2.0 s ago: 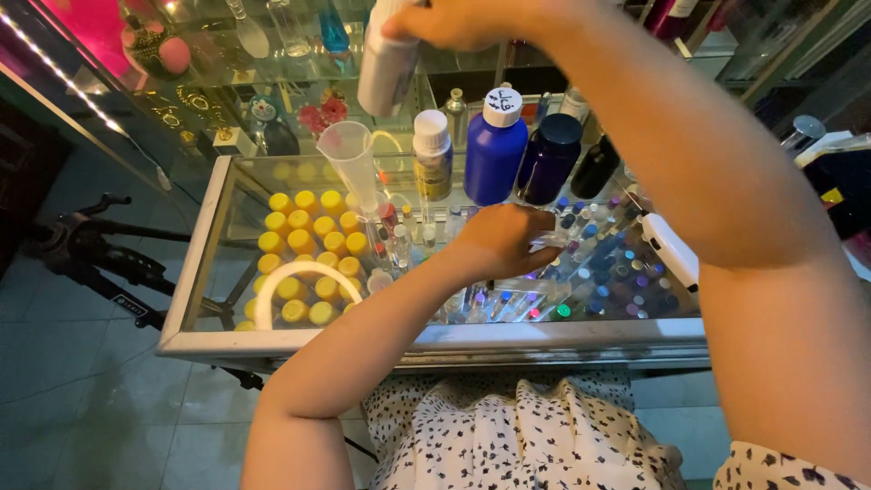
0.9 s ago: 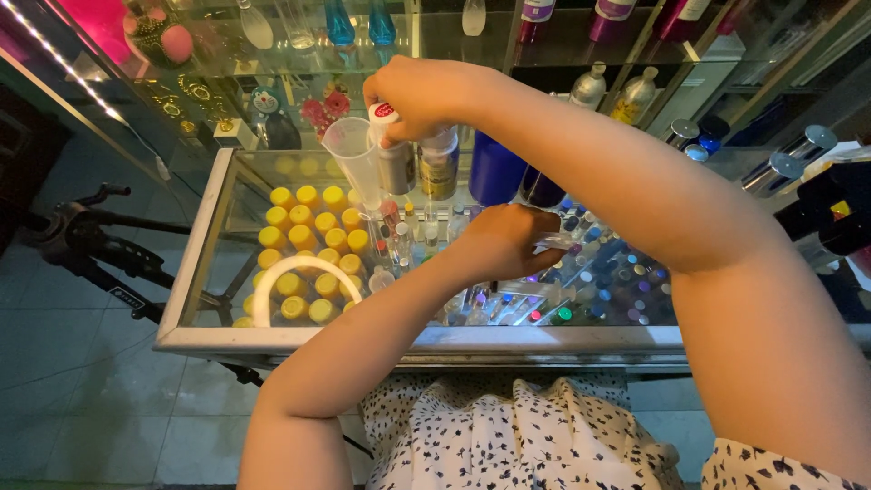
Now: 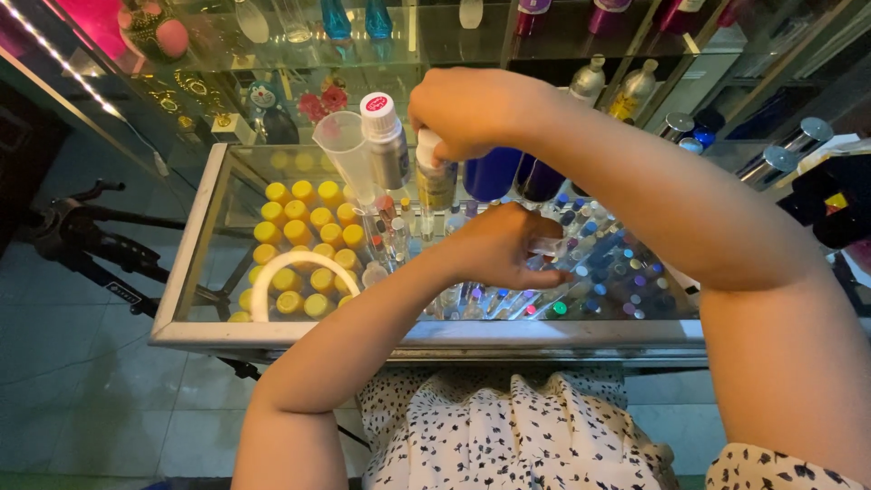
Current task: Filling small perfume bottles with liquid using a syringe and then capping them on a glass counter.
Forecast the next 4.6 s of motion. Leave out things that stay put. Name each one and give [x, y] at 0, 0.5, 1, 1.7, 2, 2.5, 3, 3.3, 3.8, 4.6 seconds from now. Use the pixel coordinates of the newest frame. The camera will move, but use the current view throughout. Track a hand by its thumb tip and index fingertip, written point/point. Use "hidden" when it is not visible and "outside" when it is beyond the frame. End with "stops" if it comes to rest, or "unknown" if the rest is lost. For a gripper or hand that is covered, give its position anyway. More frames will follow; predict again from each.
aluminium bottle with gold label: [435, 181] [463, 207] [522, 210] [564, 225] stops
plain white screw cap: [430, 144] [464, 177] [530, 195] [584, 196] [587, 193] [580, 194] [577, 193] [576, 193] [590, 187] [585, 195]
slim clear measuring cylinder: [547, 248] [547, 265] [498, 248] [442, 151] [443, 164] [436, 161] stops
left hand: [572, 282]/[534, 259] [556, 315]/[551, 271] [526, 294]/[536, 283] [477, 123]/[471, 156] [479, 131]/[473, 140] [465, 159]/[436, 120] [502, 273]/[472, 226] [521, 318]/[495, 265] [595, 232]/[564, 149] [593, 241]/[585, 201]
right hand: [441, 160]/[453, 147] [476, 197]/[476, 173] [535, 211]/[541, 192] [590, 211]/[584, 185] [594, 211]/[583, 184] [585, 216]/[557, 172] [581, 213]/[558, 168] [578, 213]/[557, 173] [596, 194]/[575, 148] [580, 209]/[569, 179]

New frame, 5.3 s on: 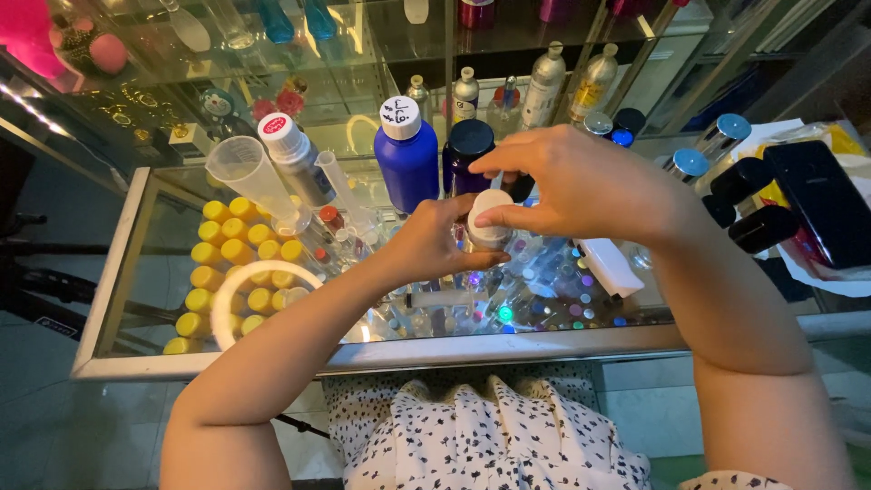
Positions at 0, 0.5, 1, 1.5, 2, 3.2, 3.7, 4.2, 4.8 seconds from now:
plain white screw cap: [491, 212] [490, 212] [490, 210] [490, 213] [492, 212] [490, 210] [491, 207] [490, 207] [498, 194]
right hand: [485, 222]/[471, 168] [491, 225]/[476, 197] [486, 217]/[473, 177] [500, 225]/[475, 201] [489, 227]/[473, 189] [507, 227]/[476, 206] [485, 227]/[476, 196] [488, 233]/[461, 192] [505, 219]/[483, 185]

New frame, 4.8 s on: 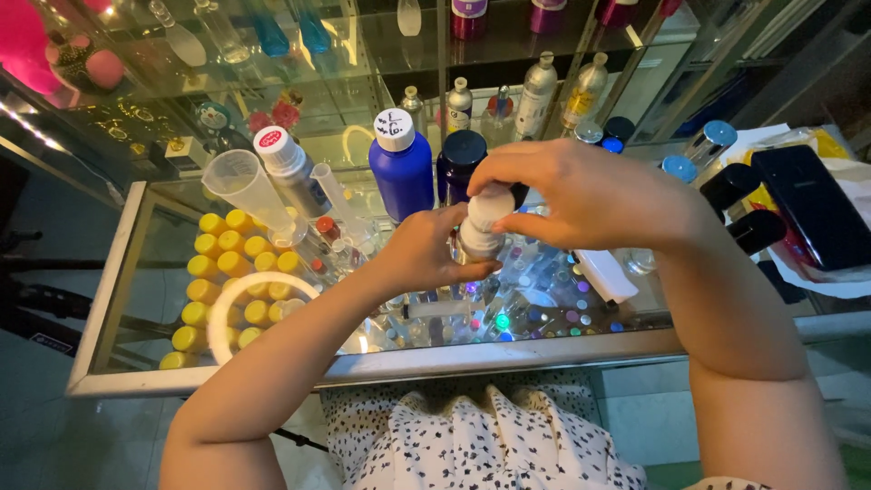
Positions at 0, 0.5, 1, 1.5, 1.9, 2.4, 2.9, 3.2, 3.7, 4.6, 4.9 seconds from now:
aluminium bottle with gold label: [476, 244] [466, 248] [466, 247] [463, 248] [463, 251] [461, 251] [462, 251] [461, 251] [458, 251] [458, 241] [459, 242]
left hand: [495, 270]/[484, 221] [477, 276]/[482, 226] [477, 274]/[481, 226] [479, 277]/[475, 232] [489, 274]/[468, 235] [489, 275]/[466, 238] [482, 277]/[460, 242] [482, 277]/[466, 237] [476, 275]/[467, 231] [470, 266]/[464, 246] [473, 268]/[463, 245]
right hand: [498, 231]/[476, 198] [517, 262]/[518, 236] [506, 271]/[515, 249] [461, 225]/[465, 213] [461, 238]/[474, 220] [458, 236]/[481, 236] [460, 234]/[462, 210] [464, 241]/[471, 228] [449, 243]/[457, 217] [459, 236]/[452, 221] [461, 235]/[450, 218]

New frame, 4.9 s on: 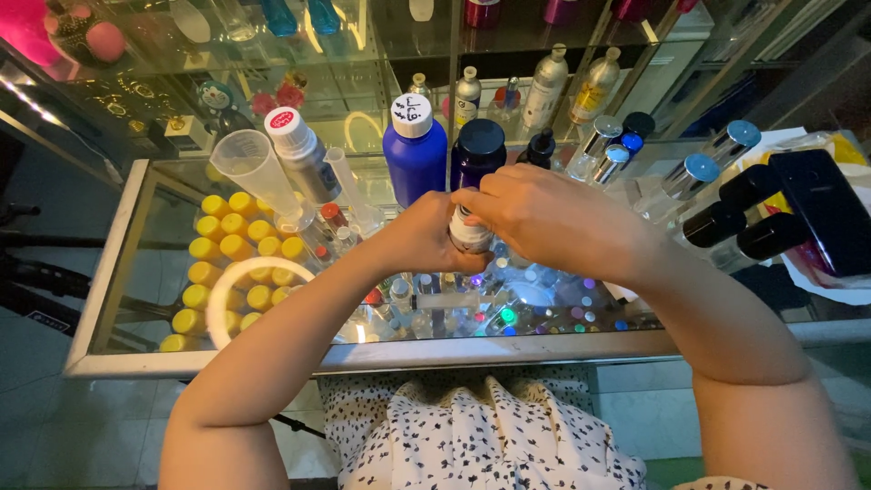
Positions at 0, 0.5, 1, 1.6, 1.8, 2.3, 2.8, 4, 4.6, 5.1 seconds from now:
left hand: [483, 260]/[474, 236] [508, 248]/[473, 204] [509, 249]/[475, 216] [512, 251]/[474, 226] [513, 253]/[474, 226] [502, 254]/[468, 226] [506, 252]/[471, 223] [500, 244]/[462, 229] [503, 240]/[467, 228] [504, 246]/[469, 225]
right hand: [474, 226]/[463, 209] [461, 212]/[468, 189] [477, 215]/[487, 205] [475, 219]/[495, 214] [477, 217]/[498, 214] [470, 219]/[499, 214] [477, 217]/[491, 208] [463, 212]/[489, 205] stops

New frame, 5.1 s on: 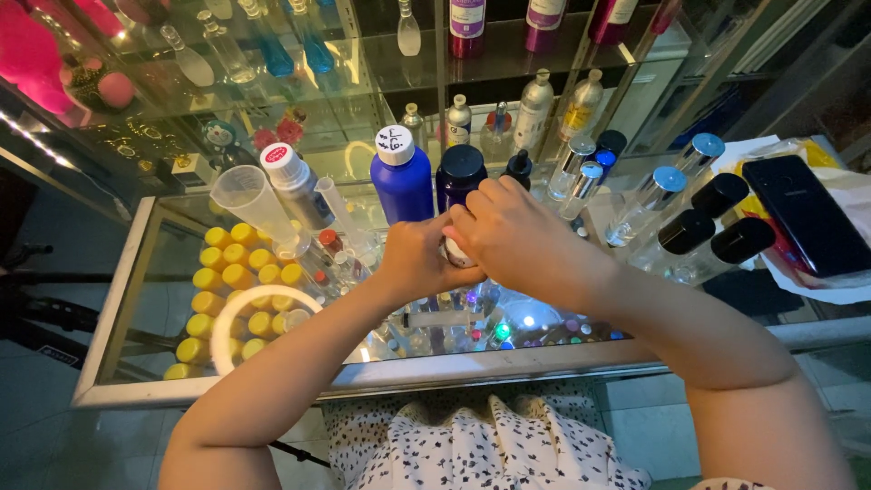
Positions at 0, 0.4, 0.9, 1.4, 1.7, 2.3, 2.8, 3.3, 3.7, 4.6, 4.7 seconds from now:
translucent inner bottle plug: hidden hidden hidden [464, 223] [465, 222] [468, 221] [499, 241] [527, 259] [548, 273] stops
clear plastic syringe with needle: [438, 318] [438, 318] [438, 318] [438, 318] [438, 318] [438, 318] [438, 318] [438, 318] [435, 319] [630, 157] [574, 161]
left hand: [491, 262]/[457, 244] [487, 256]/[453, 245] [490, 260]/[455, 245] [490, 262]/[456, 240] [491, 265]/[459, 241] [492, 266]/[462, 237] [484, 267]/[466, 234] [486, 268]/[469, 233] [486, 269]/[469, 230] [489, 269]/[463, 238] [488, 270]/[463, 238]
right hand: [451, 227]/[474, 230] [446, 219]/[474, 224] [445, 222]/[473, 227] [462, 238]/[474, 222] [458, 244]/[478, 233] [459, 222]/[459, 229] [549, 277]/[556, 258] [507, 296]/[513, 280] [454, 333]/[459, 310] [633, 151]/[638, 123] [573, 160]/[582, 138]

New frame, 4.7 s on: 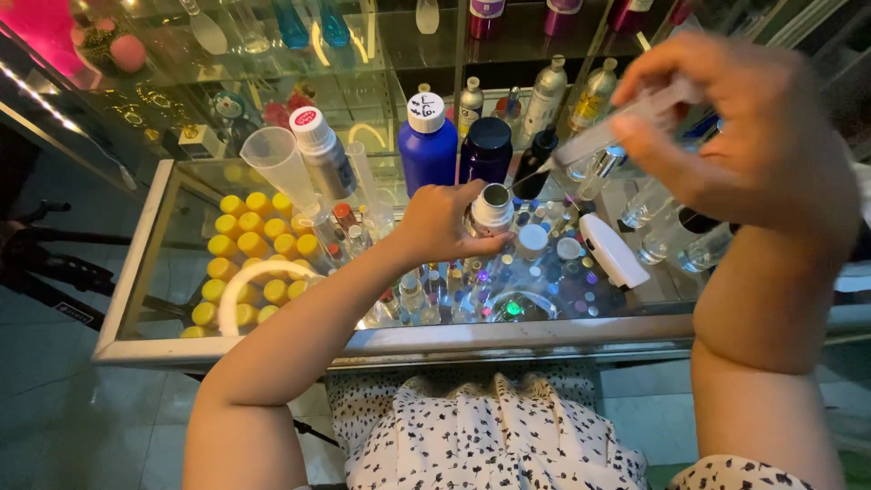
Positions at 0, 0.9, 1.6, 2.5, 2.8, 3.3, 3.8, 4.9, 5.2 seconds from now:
slim clear measuring cylinder: [366, 180] [366, 180] [366, 178] [365, 180] [366, 179] [383, 189] [415, 195] [451, 201] [453, 200]
clear plastic syringe with needle: [619, 125] [514, 124] [510, 129] [517, 127] [523, 123] [533, 115] [548, 106] [669, 66] [660, 67]
left hand: [510, 241]/[486, 210] [511, 246]/[482, 185] [372, 147]/[360, 128] [376, 171]/[355, 141] [368, 165]/[353, 144] [387, 172]/[384, 152] [426, 176]/[422, 159] [477, 200]/[462, 186] [480, 201]/[461, 187]
right hand: [618, 124]/[627, 103] [532, 85]/[496, 102] [524, 94]/[487, 109] [538, 89]/[506, 137] [548, 88]/[517, 135] [565, 75]/[528, 132] [593, 63]/[542, 126] [811, 7]/[706, 56] [799, 15]/[692, 63]

